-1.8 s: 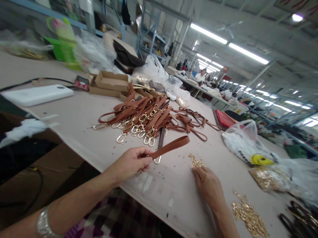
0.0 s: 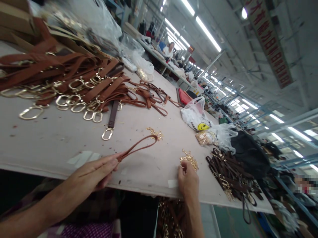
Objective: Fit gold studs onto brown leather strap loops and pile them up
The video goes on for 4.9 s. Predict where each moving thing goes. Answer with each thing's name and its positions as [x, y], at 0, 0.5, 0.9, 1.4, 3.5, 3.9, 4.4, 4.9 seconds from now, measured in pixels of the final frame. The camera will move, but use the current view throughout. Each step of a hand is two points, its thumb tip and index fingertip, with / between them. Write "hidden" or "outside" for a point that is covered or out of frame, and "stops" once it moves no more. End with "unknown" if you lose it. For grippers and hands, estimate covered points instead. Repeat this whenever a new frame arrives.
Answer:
brown leather strap loop with gold clasp: [134, 148] [128, 152] [133, 154] [133, 151] hidden hidden hidden hidden
dark brown leather strap loop with gold clasp: [113, 116] [113, 116] [113, 116] [113, 116] [109, 112] [107, 119] [122, 137] [129, 145]
small gold stud: hidden hidden [139, 170] [120, 168] hidden hidden hidden hidden
left hand: [116, 159]/[123, 158] [124, 172]/[125, 169] [121, 169]/[123, 171] [114, 170]/[124, 168] [104, 125]/[106, 120] [102, 130]/[102, 133] [112, 157]/[117, 151] [113, 169]/[124, 163]
right hand: [181, 166]/[181, 163] [183, 167]/[180, 162] [141, 173]/[144, 169] [127, 171]/[124, 171] [167, 179]/[166, 172] [145, 143]/[146, 138] [136, 156]/[138, 154] [119, 167]/[117, 167]

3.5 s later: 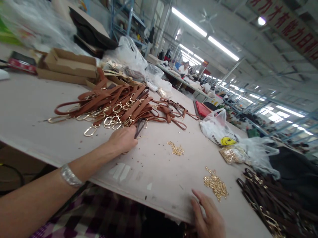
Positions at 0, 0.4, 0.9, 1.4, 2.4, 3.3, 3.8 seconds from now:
dark brown leather strap loop with gold clasp: [140, 128] [140, 136] [153, 152] [158, 159] [153, 158] [170, 167] [171, 166]
left hand: [135, 140]/[136, 135] [136, 145]/[135, 147] [144, 170]/[146, 164] [144, 182]/[153, 177] [142, 171]/[147, 174] [149, 182]/[151, 183] [145, 183]/[153, 183]
right hand: [193, 201]/[191, 191] [168, 157]/[169, 152] [163, 170]/[163, 169] [149, 181]/[147, 180] [208, 179]/[205, 173] [158, 185]/[158, 182] [159, 184]/[156, 184]

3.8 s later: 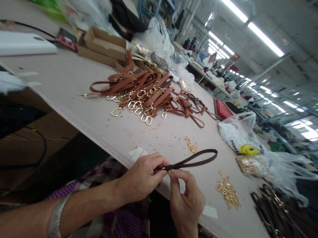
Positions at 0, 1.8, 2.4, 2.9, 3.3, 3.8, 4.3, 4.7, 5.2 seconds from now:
dark brown leather strap loop with gold clasp: [189, 162] [283, 208] hidden hidden hidden hidden hidden hidden hidden
brown leather strap loop with gold clasp: hidden hidden hidden [135, 135] [134, 148] [163, 132] [173, 150] [172, 152] [175, 161]
left hand: [162, 172]/[170, 174] [156, 105]/[151, 98] [138, 102]/[138, 106] [135, 143]/[135, 142] [145, 127]/[151, 133] [157, 139]/[157, 141] [161, 164]/[168, 164] [160, 167]/[169, 168] [156, 178]/[165, 170]
right hand: [175, 176]/[173, 175] [270, 196]/[270, 192] [187, 154]/[185, 150] [187, 161]/[186, 159] [190, 166]/[187, 164] [183, 167]/[185, 164] [165, 167]/[167, 165] [165, 168]/[164, 168] [165, 176]/[171, 172]

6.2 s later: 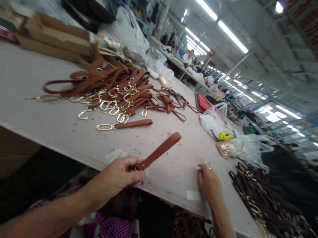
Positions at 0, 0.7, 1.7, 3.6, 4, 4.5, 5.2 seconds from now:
brown leather strap loop with gold clasp: [157, 153] [157, 154] [158, 159] hidden hidden hidden hidden
brown leather strap loop with gold clasp: [130, 124] [130, 124] [130, 124] [132, 124] [129, 121] [139, 139] [141, 151]
left hand: [149, 175]/[152, 171] [141, 170]/[145, 172] [142, 174]/[149, 176] [118, 127]/[116, 128] [109, 129]/[113, 134] [131, 161]/[135, 148] [133, 170]/[142, 162]
right hand: [201, 172]/[197, 167] [150, 172]/[148, 170] [151, 173]/[155, 169] unknown

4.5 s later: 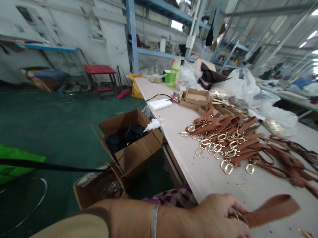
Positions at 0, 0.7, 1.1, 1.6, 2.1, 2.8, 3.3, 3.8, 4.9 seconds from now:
brown leather strap loop with gold clasp: [266, 212] outside outside outside outside outside outside hidden outside
left hand: outside/[250, 216] outside outside outside outside outside outside unknown

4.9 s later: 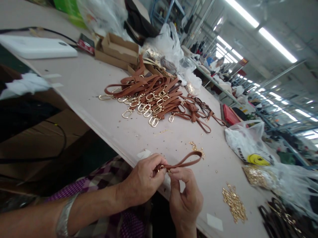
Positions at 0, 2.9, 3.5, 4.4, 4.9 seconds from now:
brown leather strap loop with gold clasp: [119, 93] [127, 86] [148, 118] [185, 161] [192, 169]
left hand: [163, 169]/[167, 173] [119, 96]/[115, 98] [140, 132]/[141, 132] [171, 174]/[182, 168] [173, 179]/[180, 172]
right hand: [175, 177]/[171, 178] [201, 168]/[197, 160] [197, 156]/[195, 158] [175, 175]/[171, 175] [180, 177]/[184, 178]

